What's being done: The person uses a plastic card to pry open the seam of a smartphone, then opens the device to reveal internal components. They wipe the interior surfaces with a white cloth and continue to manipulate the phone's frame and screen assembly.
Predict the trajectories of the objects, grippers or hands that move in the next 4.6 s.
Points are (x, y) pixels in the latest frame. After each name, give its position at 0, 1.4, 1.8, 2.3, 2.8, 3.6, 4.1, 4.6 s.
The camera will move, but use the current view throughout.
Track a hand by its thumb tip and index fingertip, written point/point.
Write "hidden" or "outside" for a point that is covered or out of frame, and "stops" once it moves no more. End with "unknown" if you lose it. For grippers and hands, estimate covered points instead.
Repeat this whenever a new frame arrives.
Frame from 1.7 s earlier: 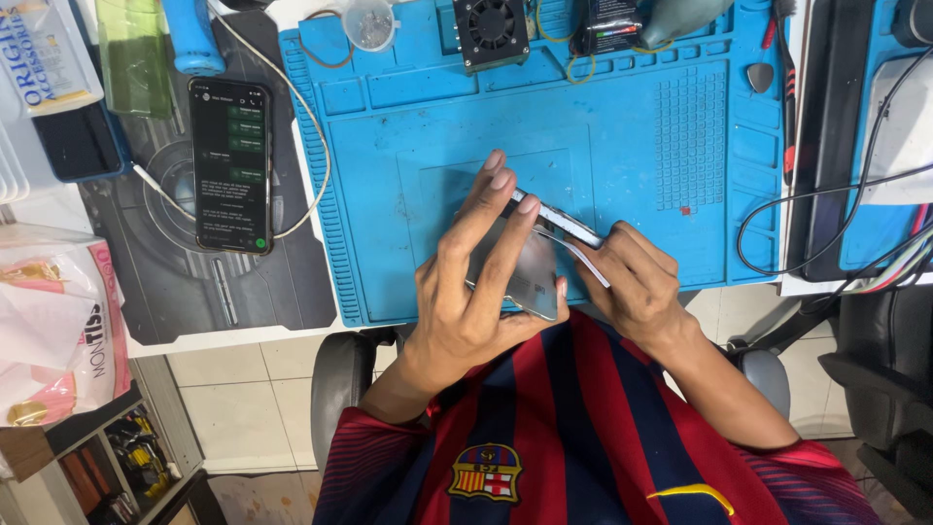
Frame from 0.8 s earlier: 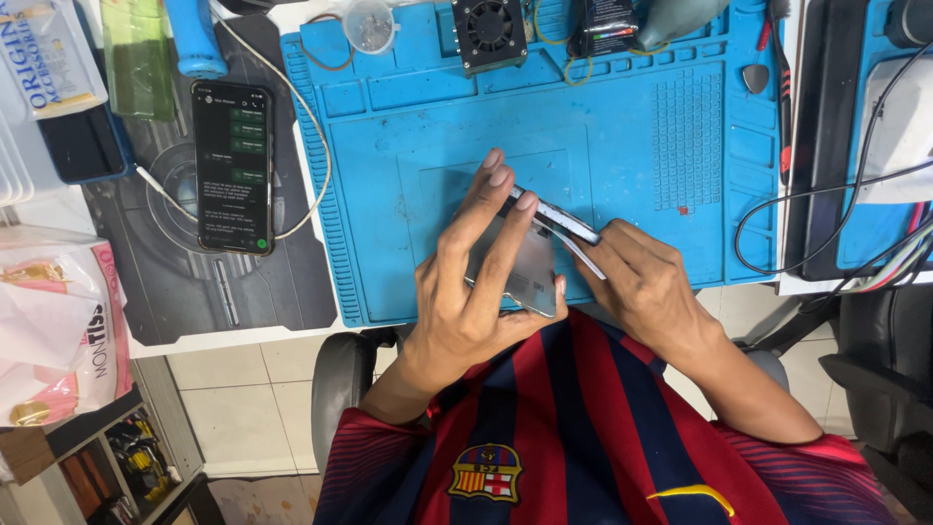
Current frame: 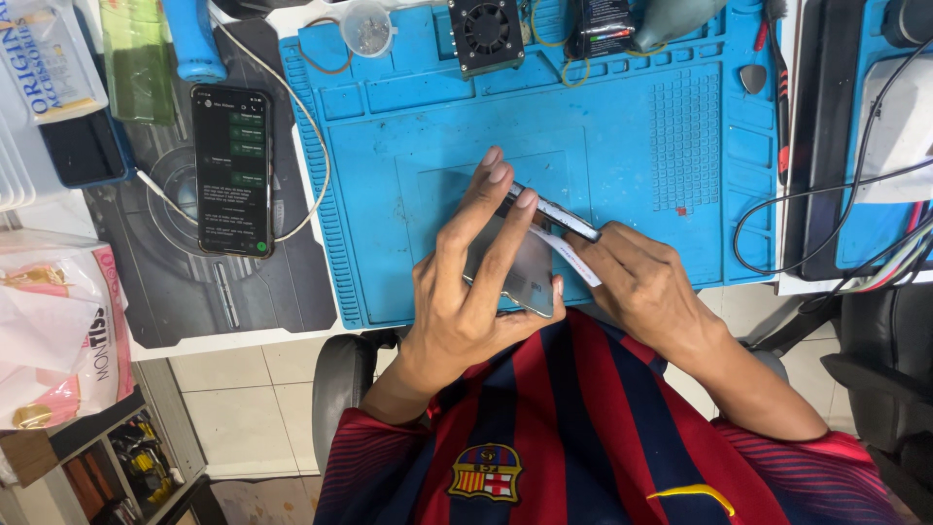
white plastic card: (567, 254) (568, 252) (563, 252) (562, 257) (560, 255) (568, 256) (568, 261) (608, 279)
right hand: (599, 273)/(569, 237) (601, 272)/(573, 235) (591, 267)/(567, 231) (589, 270)/(567, 234) (578, 265)/(564, 232) (592, 264)/(575, 236) (582, 267)/(572, 238) (606, 274)/(602, 253)

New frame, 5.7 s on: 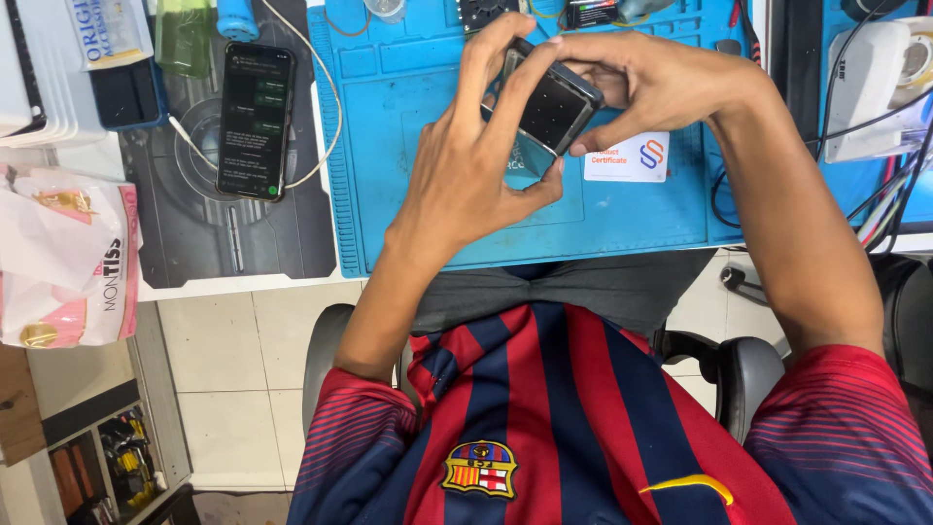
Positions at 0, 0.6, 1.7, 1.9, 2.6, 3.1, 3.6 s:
partly opened smartphone: (548, 109) (543, 120) (539, 121) (541, 121) (539, 130) (532, 135) (510, 142)
left hand: (557, 162)/(549, 56) (552, 172)/(547, 68) (545, 168)/(538, 55) (551, 167)/(543, 63) (552, 174)/(540, 66) (544, 172)/(536, 65) (537, 175)/(505, 99)
right hand: (582, 155)/(524, 85) (585, 162)/(511, 88) (578, 161)/(532, 102) (583, 162)/(538, 105) (582, 170)/(521, 109) (590, 163)/(549, 80) (639, 163)/(643, 114)

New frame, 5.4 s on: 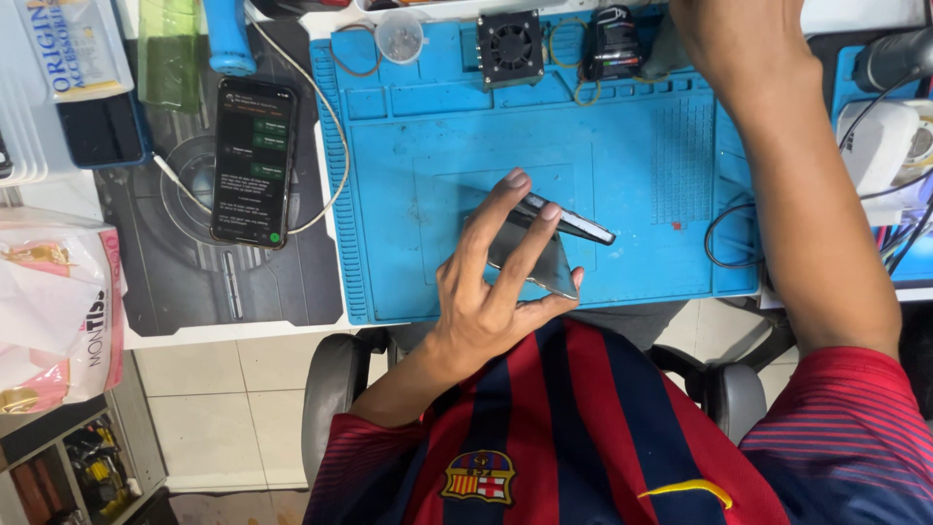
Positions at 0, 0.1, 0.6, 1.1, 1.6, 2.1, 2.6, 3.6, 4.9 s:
white plastic card: hidden hidden (745, 255) (615, 262) (589, 250) stops

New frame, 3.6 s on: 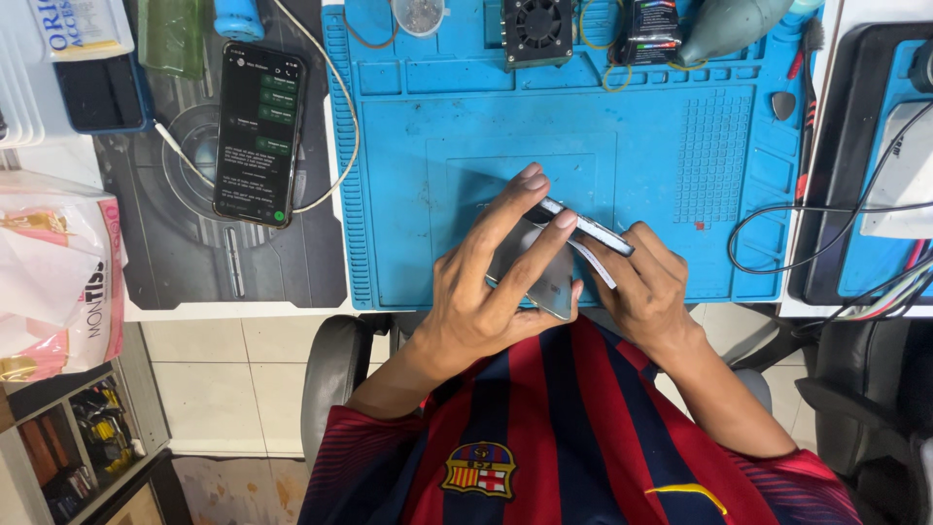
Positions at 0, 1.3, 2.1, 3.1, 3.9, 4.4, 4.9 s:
left hand: (582, 273)/(574, 216) (583, 272)/(571, 215) (581, 272)/(570, 212) (577, 272)/(572, 212) (579, 275)/(575, 215) (589, 276)/(532, 211) (587, 274)/(518, 204)
right hand: (590, 255)/(587, 233) (591, 256)/(590, 234) (590, 256)/(590, 238) (606, 272)/(591, 242) (602, 269)/(593, 240) stops

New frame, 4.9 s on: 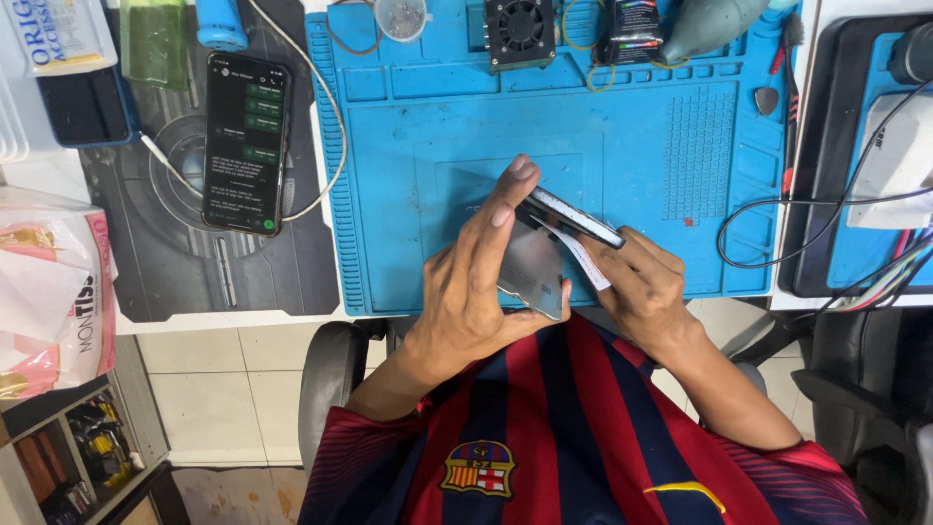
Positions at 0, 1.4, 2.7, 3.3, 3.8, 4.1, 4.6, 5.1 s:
left hand: (578, 270)/(503, 203) (576, 273)/(500, 201) (577, 274)/(500, 201) (570, 270)/(549, 204) (568, 271)/(552, 199) stops
right hand: (591, 260)/(584, 234) (583, 257)/(585, 238) (570, 258)/(575, 244) (588, 260)/(588, 241) (576, 258)/(580, 242) (587, 256)/(588, 241) (577, 258)/(582, 241) (572, 259)/(579, 241)

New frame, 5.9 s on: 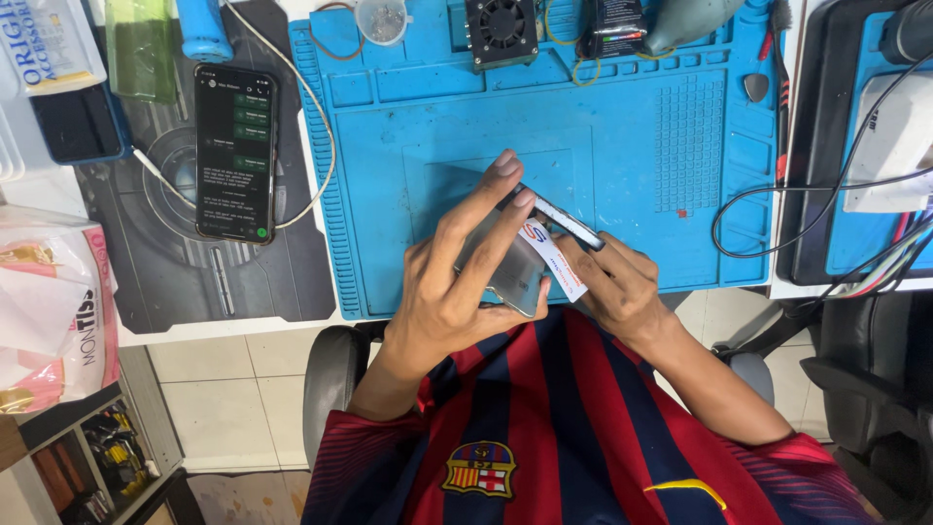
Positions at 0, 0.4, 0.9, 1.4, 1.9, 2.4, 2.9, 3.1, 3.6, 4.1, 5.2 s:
white plastic card: (554, 260) (561, 261) (554, 260) (563, 259) (564, 255) (572, 258) (563, 259) (570, 258) (558, 260) (551, 257) (699, 134)
right hand: (560, 258)/(562, 236) (571, 258)/(567, 238) (565, 257)/(565, 238) (569, 259)/(567, 236) (565, 250)/(564, 231) (574, 251)/(572, 234) (566, 255)/(568, 236) (572, 255)/(572, 235) (562, 256)/(563, 237) (558, 256)/(558, 233) (675, 135)/(679, 108)

